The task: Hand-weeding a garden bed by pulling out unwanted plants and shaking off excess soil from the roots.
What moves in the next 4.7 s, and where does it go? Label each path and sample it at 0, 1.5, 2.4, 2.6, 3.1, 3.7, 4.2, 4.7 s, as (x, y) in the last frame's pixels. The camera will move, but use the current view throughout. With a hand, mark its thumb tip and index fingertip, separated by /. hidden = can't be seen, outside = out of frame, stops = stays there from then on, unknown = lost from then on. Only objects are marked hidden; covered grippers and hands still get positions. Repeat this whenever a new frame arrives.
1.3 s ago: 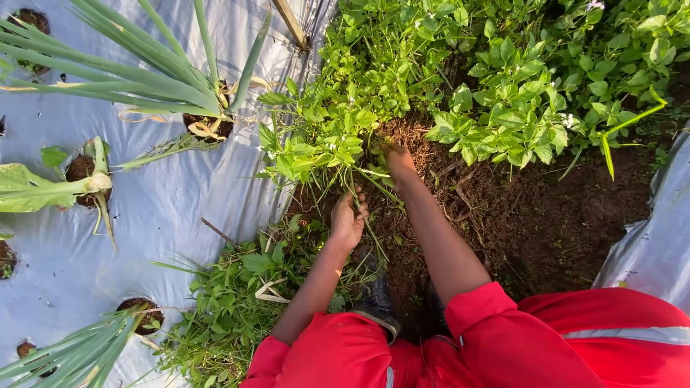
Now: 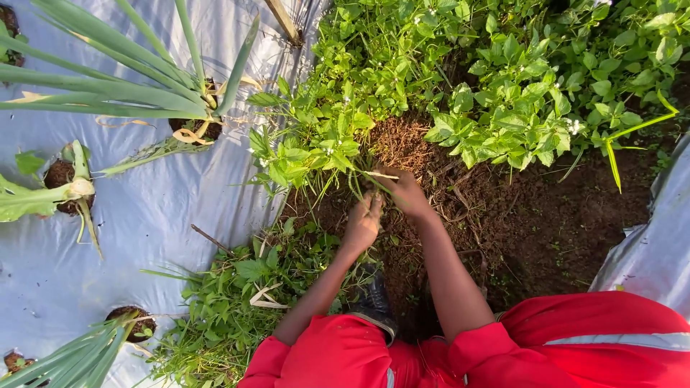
small bunch of thin grassy weeds: (372, 199) (372, 225) (378, 219) (378, 222) (379, 221) (379, 232) (378, 233) (367, 228)
weed tuft with soil-covered roots: hidden hidden (372, 150) (371, 153) (377, 166) (488, 179) (444, 201) (367, 204)
left hand: (377, 198)/(385, 207) (355, 195)/(365, 199) (356, 197)/(368, 201) (358, 197)/(370, 201) (357, 197)/(369, 201) (363, 196)/(372, 204) (364, 199)/(373, 203) (362, 188)/(349, 192)
right hand: (377, 175)/(372, 176) (378, 121)/(357, 146) (375, 140)/(364, 147) (374, 143)/(365, 148) (385, 162)/(373, 168) (448, 150)/(451, 171) (433, 152)/(420, 163) (367, 210)/(362, 204)

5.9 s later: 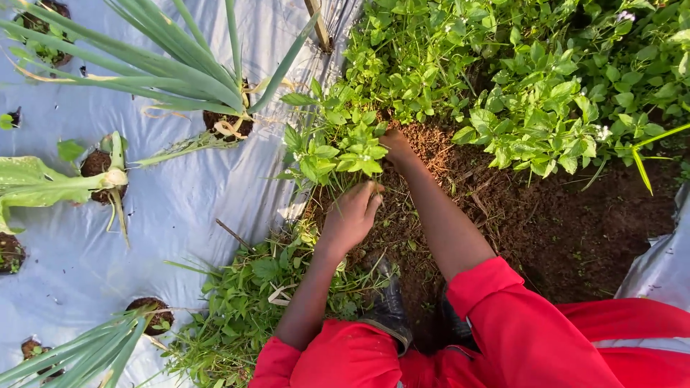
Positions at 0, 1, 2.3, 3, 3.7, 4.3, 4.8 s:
small leafy weed sprigs: (379, 145) (377, 228) (397, 231) (326, 257) stops
bunch of long leafy weeds with roots: hidden hidden hidden hidden (373, 174) (352, 177) (425, 184)
left hand: (378, 197)/(383, 188) (391, 188)/(399, 192) (378, 192)/(392, 201) (325, 274)/(321, 248) (352, 173)/(363, 159) (322, 161)/(331, 149) (323, 159)/(330, 147)
right hand: (375, 142)/(379, 142) (382, 204)/(381, 210) (396, 188)/(398, 185) (392, 171)/(385, 181) (384, 173)/(380, 182) (350, 154)/(360, 172) (414, 165)/(407, 171)

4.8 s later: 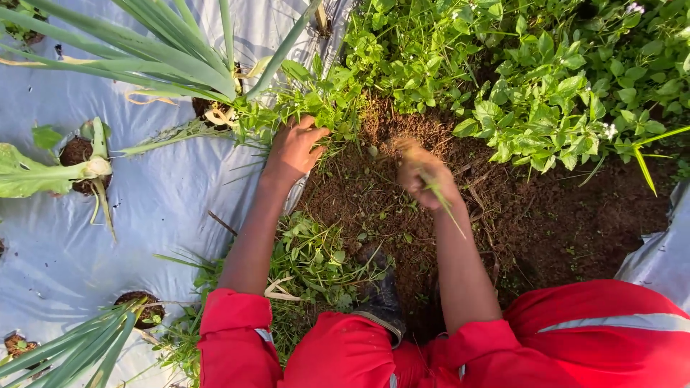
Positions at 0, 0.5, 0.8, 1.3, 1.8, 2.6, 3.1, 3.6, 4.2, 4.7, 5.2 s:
bunch of long leafy weeds with roots: (426, 178) (356, 163) (363, 168) (405, 174) (428, 198) (362, 181) (415, 175) (345, 201) (341, 192) (380, 205) (341, 199)
left hand: (321, 150)/(328, 137) (321, 150)/(328, 141) (324, 147)/(328, 136) (325, 151)/(331, 130) (322, 152)/(331, 129) (321, 151)/(329, 130) (322, 152)/(330, 120) (319, 144)/(331, 103) (320, 150)/(324, 108) stops
right hand: (415, 158)/(408, 164) (369, 138)/(361, 150) (371, 141)/(373, 146) (412, 143)/(400, 156) (418, 150)/(425, 156) (367, 135)/(370, 140) (435, 147)/(423, 144) (350, 161)/(341, 169) (336, 160)/(350, 161) (388, 165)/(382, 163) (339, 154)/(337, 165)

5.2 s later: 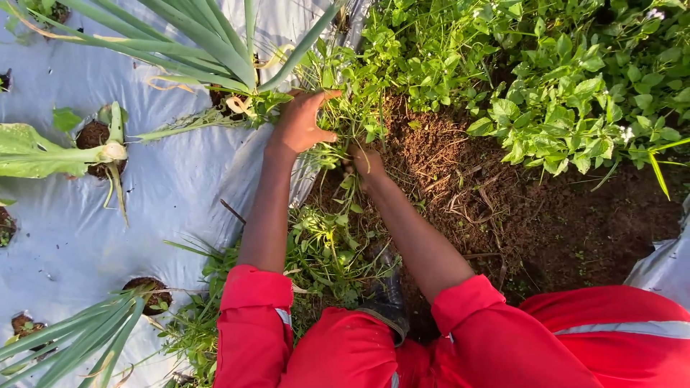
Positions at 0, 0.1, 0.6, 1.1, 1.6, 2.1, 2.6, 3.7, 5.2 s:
bunch of long leafy weeds with roots: (349, 192) (352, 192) (425, 208) (342, 196) (369, 211) (396, 201) (346, 200) (337, 205) (321, 203)
left hand: (330, 140)/(335, 98) (330, 141)/(336, 97) (330, 142)/(335, 97) (334, 140)/(338, 98) (334, 139)/(338, 97) (342, 142)/(341, 96) (334, 139)/(340, 97) (341, 130)/(334, 99) (332, 106)/(330, 97)
right hand: (349, 147)/(346, 158) (351, 148)/(352, 161) (421, 166)/(410, 167) (342, 148)/(338, 154) (361, 168)/(361, 178) (394, 153)/(389, 163) (346, 151)/(355, 162) (341, 144)/(328, 162) (328, 147)/(312, 152)

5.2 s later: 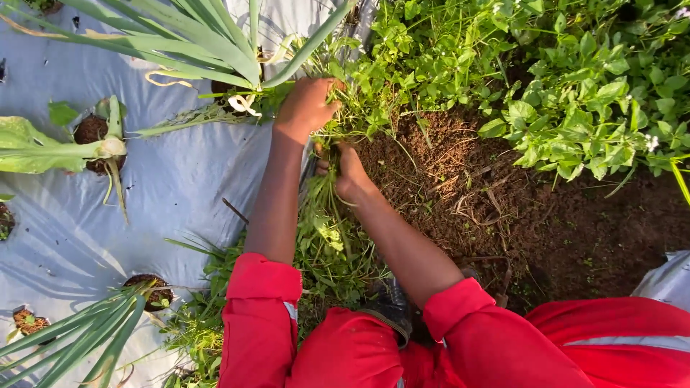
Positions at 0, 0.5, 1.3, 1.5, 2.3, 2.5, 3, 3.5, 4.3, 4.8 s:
bunch of long leafy weeds with roots: (326, 199) (329, 203) (347, 202) (324, 188) (369, 190) (361, 197) (444, 208) (287, 256) (312, 246) (322, 258)
left hand: (339, 101)/(337, 91) (339, 104)/(328, 91) (343, 106)/(335, 89) (340, 107)/(332, 89) (348, 103)/(339, 84) (351, 103)/(338, 91) (362, 96)/(341, 73) (341, 166)/(355, 119) (325, 150)/(350, 119) (367, 242)/(365, 214)
right hand: (333, 143)/(317, 147) (337, 151)/(328, 157) (357, 152)/(353, 159) (350, 133)/(335, 142) (387, 154)/(372, 156) (368, 157)/(363, 163) (474, 160)/(456, 172) (300, 224)/(302, 236) (352, 219)/(330, 195) (368, 229)/(369, 222)

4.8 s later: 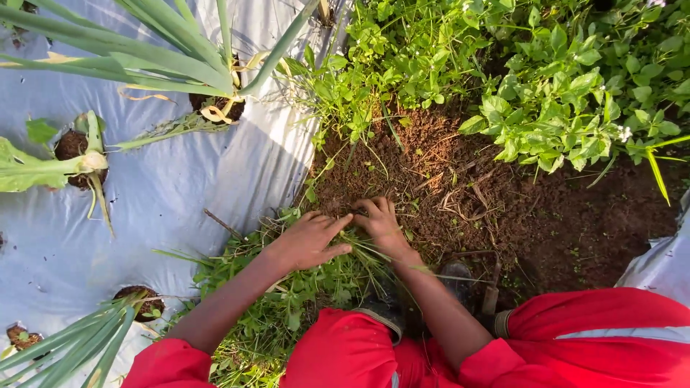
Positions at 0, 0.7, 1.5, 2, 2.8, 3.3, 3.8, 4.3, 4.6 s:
bunch of long leafy weeds with roots: (307, 264) (268, 280) (288, 274) stops
slender weed with pale leaves and roots: hidden (356, 129) (358, 139) (442, 195) (348, 166) (363, 172) (429, 188) (382, 167) (378, 159)
left hand: (351, 246)/(350, 218) (284, 278)/(275, 258) (338, 204)/(333, 206) (375, 195)/(364, 188) (314, 115)/(308, 114) (311, 113)/(308, 112) stops
right hand: (356, 232)/(356, 225) (302, 285)/(275, 258) (355, 152)/(348, 152) (459, 162)/(453, 168) (358, 114)/(357, 128) (362, 125)/(360, 145) (429, 163)/(427, 173) (368, 119)/(368, 128) (366, 123)/(372, 125)

